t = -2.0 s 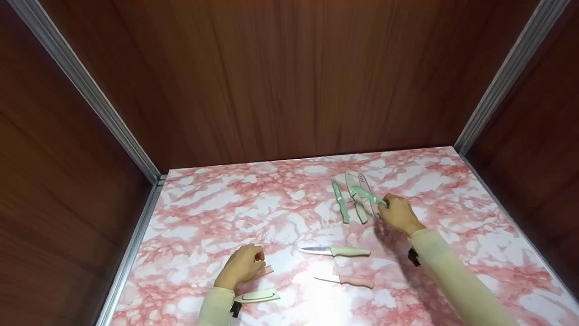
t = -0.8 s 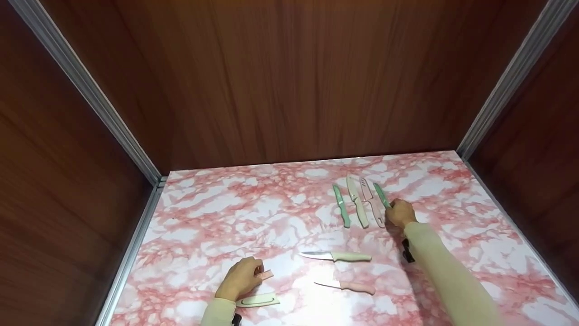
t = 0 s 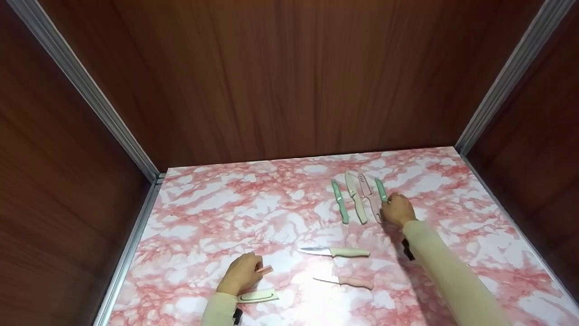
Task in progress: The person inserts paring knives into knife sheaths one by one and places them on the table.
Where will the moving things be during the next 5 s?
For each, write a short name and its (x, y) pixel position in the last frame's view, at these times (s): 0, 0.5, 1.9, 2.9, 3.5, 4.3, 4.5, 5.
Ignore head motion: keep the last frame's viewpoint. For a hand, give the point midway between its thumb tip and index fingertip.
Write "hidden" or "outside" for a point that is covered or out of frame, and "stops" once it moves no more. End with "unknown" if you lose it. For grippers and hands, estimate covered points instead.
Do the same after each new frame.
pink-handled paring knife: (343, 281) (343, 281) (341, 280) (335, 246) stops
pink knife sheath: (262, 271) (265, 265) (274, 246) (287, 245) (291, 246) (297, 250) stops
left hand: (268, 271) (272, 264) (280, 244) (294, 245) (299, 246) (303, 249) stops
right hand: (390, 199) (363, 221) (351, 277) (342, 247) stops

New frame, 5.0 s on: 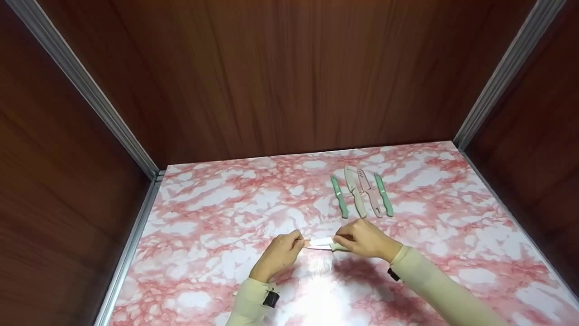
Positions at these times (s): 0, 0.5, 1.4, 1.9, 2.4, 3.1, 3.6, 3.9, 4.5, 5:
pink knife sheath: (300, 243) (301, 242) (304, 243) (305, 243) (306, 243) (307, 243) (309, 243) (310, 244) (312, 243) (316, 244)
left hand: (307, 242) (309, 241) (312, 242) (313, 242) (313, 241) (316, 240) (318, 240) stops

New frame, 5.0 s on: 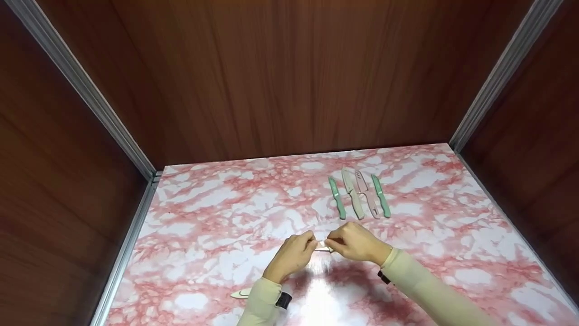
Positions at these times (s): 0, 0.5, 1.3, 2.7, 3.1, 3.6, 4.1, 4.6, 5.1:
pink-handled paring knife: (327, 242) (328, 242) (330, 233) (390, 193) (398, 192) (395, 191) stops
pink knife sheath: (314, 244) (315, 243) (311, 237) (380, 184) (391, 184) stops
cream knife sheath: (242, 294) (242, 294) (242, 294) (262, 290) (262, 290) (263, 288) (265, 287) (271, 266) (278, 243)
left hand: (320, 242) (320, 241) (302, 239) (270, 288) (270, 290) (270, 290) (270, 289) (275, 267) (281, 247)
right hand: (334, 243) (334, 242) (336, 231) (396, 194) (406, 194) (403, 193) (401, 195) (382, 194) (349, 225)

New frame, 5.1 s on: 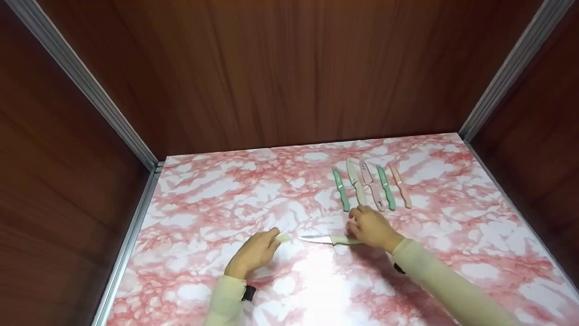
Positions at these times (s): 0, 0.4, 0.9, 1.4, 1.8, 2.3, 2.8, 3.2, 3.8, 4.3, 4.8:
cream knife sheath: (280, 238) (282, 234) (283, 233) (285, 236) (285, 237) (286, 239) (290, 242) (294, 244) (298, 245) (300, 246) (303, 246)
left hand: (283, 240) (286, 235) (289, 236) (291, 238) (291, 239) (292, 240) (296, 243) (299, 244) (303, 245) stops
right hand: (353, 218) (345, 238) (349, 238) (351, 233) (350, 234) (351, 232) (351, 235) (350, 236) stops

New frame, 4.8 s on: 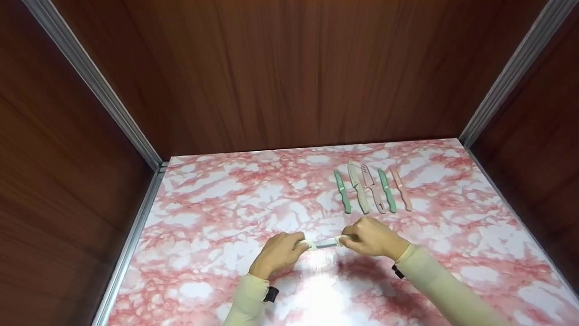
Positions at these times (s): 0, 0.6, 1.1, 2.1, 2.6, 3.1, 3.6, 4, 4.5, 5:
cream knife sheath: (305, 244) (307, 243) (307, 242) (309, 241) (310, 239) (309, 239) (312, 238) stops
left hand: (309, 245) (311, 243) (311, 243) (314, 243) (314, 240) (312, 240) (316, 239) stops

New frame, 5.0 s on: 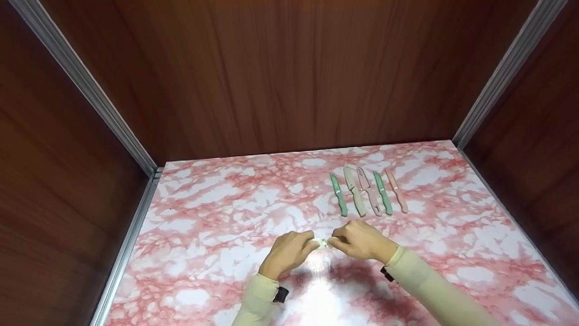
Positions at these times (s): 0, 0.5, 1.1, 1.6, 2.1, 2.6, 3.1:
cream-handled paring knife: (329, 242) (330, 242) (330, 241) (338, 233) (338, 209) (335, 197) (326, 197)
cream knife sheath: (314, 242) (317, 241) (312, 242) (312, 234) (320, 203) (322, 185) (319, 184)
left hand: (317, 243) (321, 242) (314, 242) (295, 239) (284, 245) (282, 248) (281, 254)
right hand: (339, 242) (339, 241) (337, 242) (347, 234) (347, 211) (342, 200) (332, 199)

